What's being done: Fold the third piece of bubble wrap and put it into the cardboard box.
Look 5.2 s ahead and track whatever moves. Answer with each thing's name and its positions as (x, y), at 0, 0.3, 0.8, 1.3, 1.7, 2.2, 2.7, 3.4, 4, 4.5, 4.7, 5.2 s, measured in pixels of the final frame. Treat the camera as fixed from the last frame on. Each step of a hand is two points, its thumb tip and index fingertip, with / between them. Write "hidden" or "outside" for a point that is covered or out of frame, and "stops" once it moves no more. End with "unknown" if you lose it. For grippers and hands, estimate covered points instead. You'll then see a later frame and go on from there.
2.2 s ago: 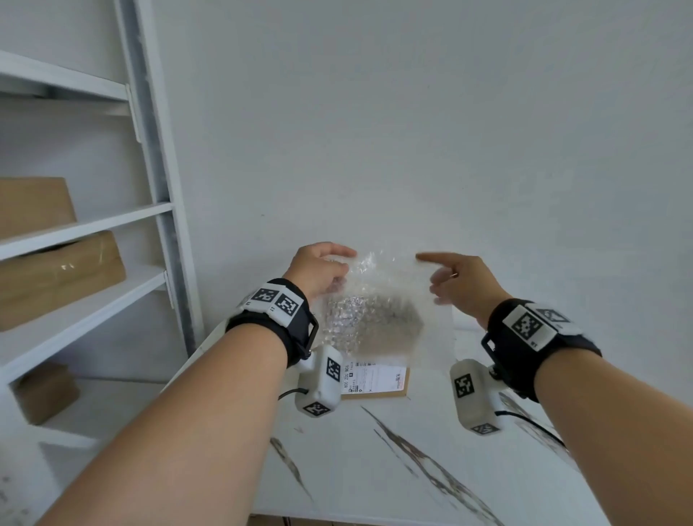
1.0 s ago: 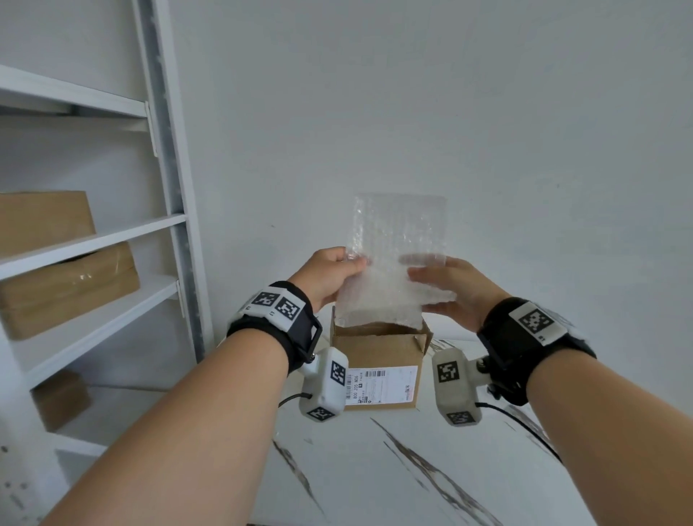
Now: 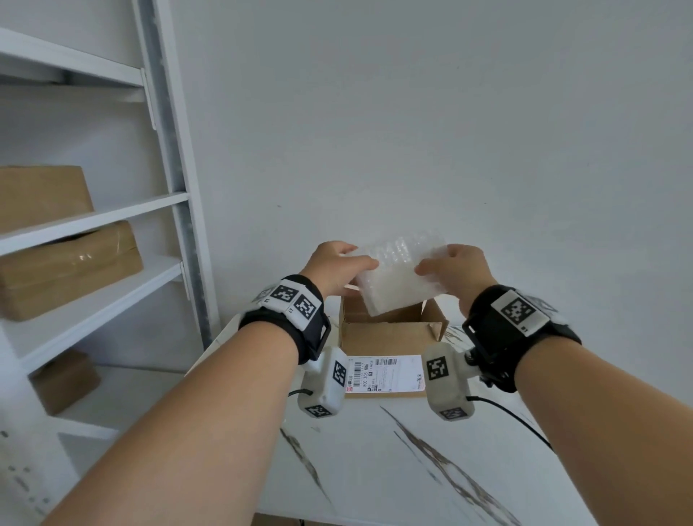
clear bubble wrap sheet: (398, 273) (387, 279) (393, 278) (396, 313) (433, 294) (427, 315) (385, 331) (373, 325) (378, 327) (375, 332) stops
small cardboard box with shipping label: (390, 349) (390, 349) (390, 349) (388, 353) (411, 356) (401, 330) (416, 326) (410, 325) (409, 327) (403, 327) (401, 327) (407, 331)
left hand: (376, 264)/(362, 251) (373, 274)/(363, 271) (368, 258)/(371, 273) (350, 349)/(358, 301) (374, 347)/(374, 305) (373, 311)/(368, 295) (363, 304)/(363, 303) (362, 305)/(361, 305) (359, 304)/(355, 314) stops
right hand: (416, 271)/(424, 262) (411, 272)/(418, 267) (406, 281)/(415, 286) (410, 319)/(424, 319) (441, 296)/(458, 300) (432, 323)/(451, 324) (387, 334)/(396, 336) (367, 335)/(382, 345) (393, 329)/(367, 335) (374, 336)/(374, 332) unknown

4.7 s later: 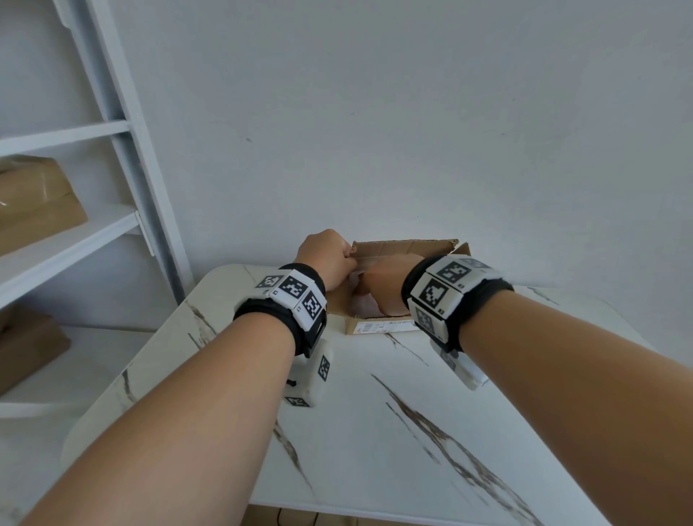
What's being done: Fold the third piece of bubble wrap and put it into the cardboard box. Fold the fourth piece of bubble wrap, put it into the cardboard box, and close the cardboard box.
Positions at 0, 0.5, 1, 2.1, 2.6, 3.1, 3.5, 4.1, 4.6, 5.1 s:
clear bubble wrap sheet: (364, 297) (366, 299) (361, 294) (360, 296) (357, 304) (348, 293) (348, 293) hidden hidden hidden
small cardboard box with shipping label: (396, 285) (404, 291) (406, 290) (405, 297) (403, 301) (385, 297) (381, 294) (385, 289) (387, 289) (389, 305)
left hand: (348, 260)/(347, 268) (347, 262)/(346, 275) (348, 260)/(340, 266) (347, 260)/(340, 266) (340, 265)/(344, 276) (330, 267)/(330, 266) (325, 262)/(328, 229) (326, 252)/(325, 223) (324, 249)/(322, 223) (363, 226)/(374, 194)

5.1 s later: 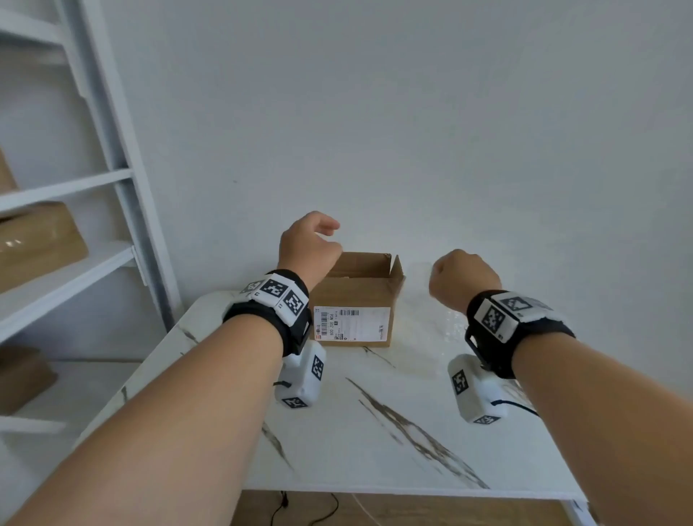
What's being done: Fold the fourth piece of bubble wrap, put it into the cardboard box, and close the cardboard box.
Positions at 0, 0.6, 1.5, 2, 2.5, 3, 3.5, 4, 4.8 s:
clear bubble wrap sheet: (439, 323) (360, 236) (361, 274) (366, 220) (364, 254) (362, 291) (354, 248) (386, 211) (369, 232)
left hand: (331, 249)/(339, 224) (337, 236)/(339, 233) (325, 272)/(338, 205) (350, 250)/(341, 244) (319, 257)/(329, 248) (332, 307)/(341, 275) (341, 276)/(340, 265) (332, 250)/(340, 244) (329, 313)/(319, 306)
right hand: (447, 279)/(444, 291) (390, 233)/(433, 198) (390, 247)/(432, 210) (401, 230)/(407, 230) (410, 265)/(395, 257) (408, 275)/(390, 243) (370, 258)/(387, 242) (405, 210)/(401, 211) (381, 241)/(383, 233)

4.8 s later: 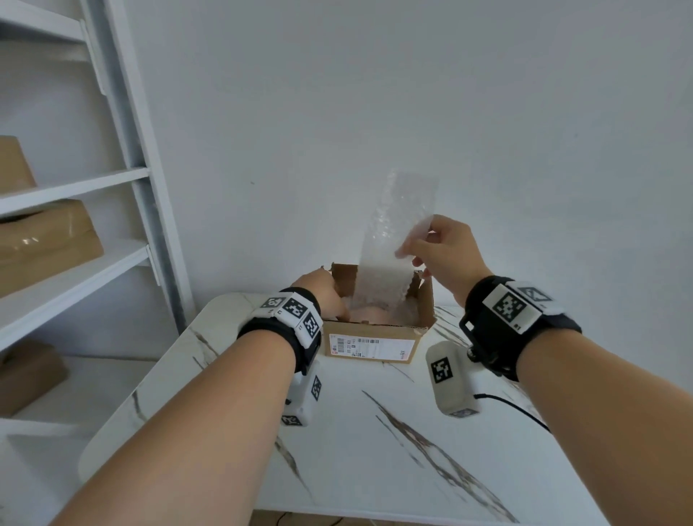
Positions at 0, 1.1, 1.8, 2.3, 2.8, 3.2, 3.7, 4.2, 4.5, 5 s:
clear bubble wrap sheet: (394, 241) (356, 301) (354, 318) (354, 315) (351, 312) (354, 314) (347, 306) (353, 301) (354, 309) (357, 309)
small cardboard box with shipping label: (377, 320) (366, 330) (370, 324) (369, 321) (371, 321) (369, 319) (369, 316) stops
left hand: (347, 322)/(336, 314) (342, 328)/(346, 307) (345, 333)/(340, 295) (336, 311)/(342, 289) (329, 307)/(342, 286) (328, 307)/(345, 290) (332, 306)/(350, 292) (328, 306)/(347, 301) (340, 302)/(350, 299) (335, 304)/(345, 290)
right hand: (406, 250)/(409, 242) (388, 305)/(389, 306) (378, 325)/(371, 310) (364, 313)/(366, 311) (369, 326)/(367, 323) (375, 326)/(378, 321) (365, 323)/(374, 324) (367, 323)/(361, 323) (365, 309)/(358, 308) (373, 315)/(365, 309)

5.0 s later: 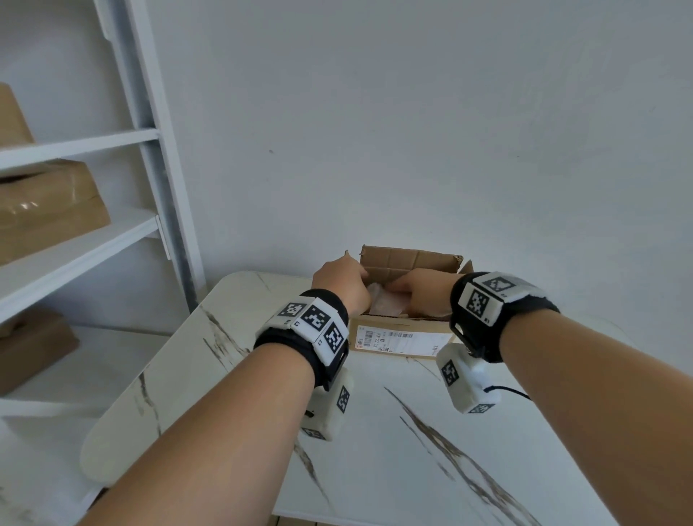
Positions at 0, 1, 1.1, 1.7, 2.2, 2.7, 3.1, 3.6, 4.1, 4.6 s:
clear bubble wrap sheet: (387, 300) (417, 300) (417, 300) (417, 300) hidden hidden hidden hidden hidden hidden
left hand: (359, 292)/(370, 276) (357, 294)/(361, 264) (362, 290)/(353, 257) (373, 285)/(376, 279) (388, 260)/(371, 283) (387, 273)/(368, 275) (383, 285)/(375, 257) (370, 279)/(374, 279) (377, 288)/(377, 274) (388, 268)/(388, 257)
right hand: (400, 306)/(391, 299) (439, 274)/(432, 276) (462, 269)/(458, 265) (456, 279)/(459, 275) (440, 259)/(435, 291) (433, 289)/(441, 274) (432, 296)/(435, 255) (436, 287)/(426, 283) (442, 292)/(430, 281) (450, 274)/(437, 265)

